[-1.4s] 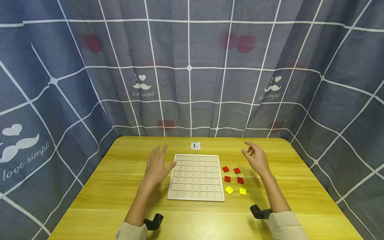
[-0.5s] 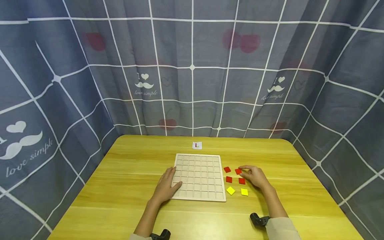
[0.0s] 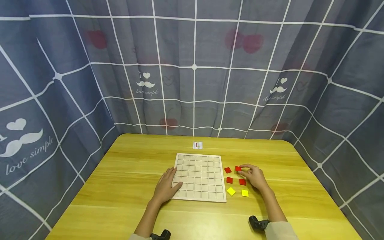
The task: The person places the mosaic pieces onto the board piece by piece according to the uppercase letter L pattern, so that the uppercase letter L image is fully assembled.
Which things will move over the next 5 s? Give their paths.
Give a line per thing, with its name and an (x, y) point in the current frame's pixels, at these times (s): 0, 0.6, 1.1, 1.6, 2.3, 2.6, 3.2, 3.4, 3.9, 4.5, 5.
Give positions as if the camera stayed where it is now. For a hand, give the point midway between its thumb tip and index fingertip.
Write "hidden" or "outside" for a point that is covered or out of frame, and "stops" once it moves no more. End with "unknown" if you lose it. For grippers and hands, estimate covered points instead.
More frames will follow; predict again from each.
red square tile: (238, 169) (210, 153) (195, 157) (192, 162) stops
red square tile: (228, 170) (228, 170) (228, 170) (228, 170) (228, 170) (228, 170) (228, 170) (228, 170) (228, 169) (211, 163) (195, 163)
right hand: (238, 170) (211, 155) (195, 158) (192, 163) (192, 163) (202, 161) (228, 163) (228, 167) (228, 170) (211, 165) (193, 165)

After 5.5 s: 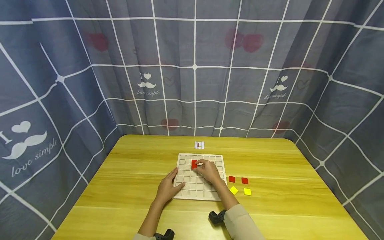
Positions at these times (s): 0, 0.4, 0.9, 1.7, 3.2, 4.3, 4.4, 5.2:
red square tile: (232, 179) (232, 179) (232, 179) (232, 179) (232, 179) (203, 172) (200, 172) (194, 173)
right hand: (193, 168) (193, 169) (193, 169) (196, 170) (232, 181) (203, 174) (200, 174) (193, 175)

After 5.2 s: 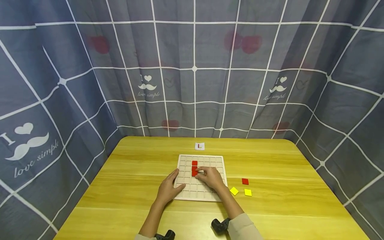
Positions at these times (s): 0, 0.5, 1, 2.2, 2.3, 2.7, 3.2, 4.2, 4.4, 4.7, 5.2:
red square tile: (245, 181) (245, 181) (245, 181) (245, 181) (245, 181) (238, 177) (216, 179) (193, 180) stops
right hand: (194, 175) (195, 176) (215, 175) (246, 183) (246, 183) (238, 180) (216, 182) (192, 182) (192, 182) (192, 182) (196, 182)

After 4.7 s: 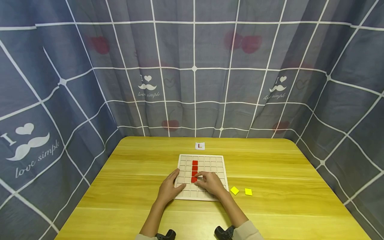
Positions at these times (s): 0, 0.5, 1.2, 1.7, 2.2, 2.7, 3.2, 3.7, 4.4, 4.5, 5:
yellow square tile: (235, 191) (235, 191) (235, 191) (235, 191) (234, 190) (235, 187) (224, 175) (205, 173) (201, 179) stops
right hand: (193, 182) (196, 182) (222, 184) (235, 189) (235, 192) (236, 189) (224, 178) (205, 176) (201, 182) stops

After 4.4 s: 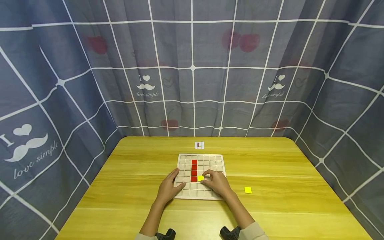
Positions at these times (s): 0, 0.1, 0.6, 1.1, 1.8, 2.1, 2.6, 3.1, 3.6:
yellow square tile: (248, 190) (248, 190) (248, 190) (248, 190) (248, 190) (248, 190) (238, 180) (214, 176) (208, 179)
right hand: (200, 181) (200, 181) (200, 181) (217, 183) (248, 189) (249, 193) (239, 184) (215, 179) (207, 181)

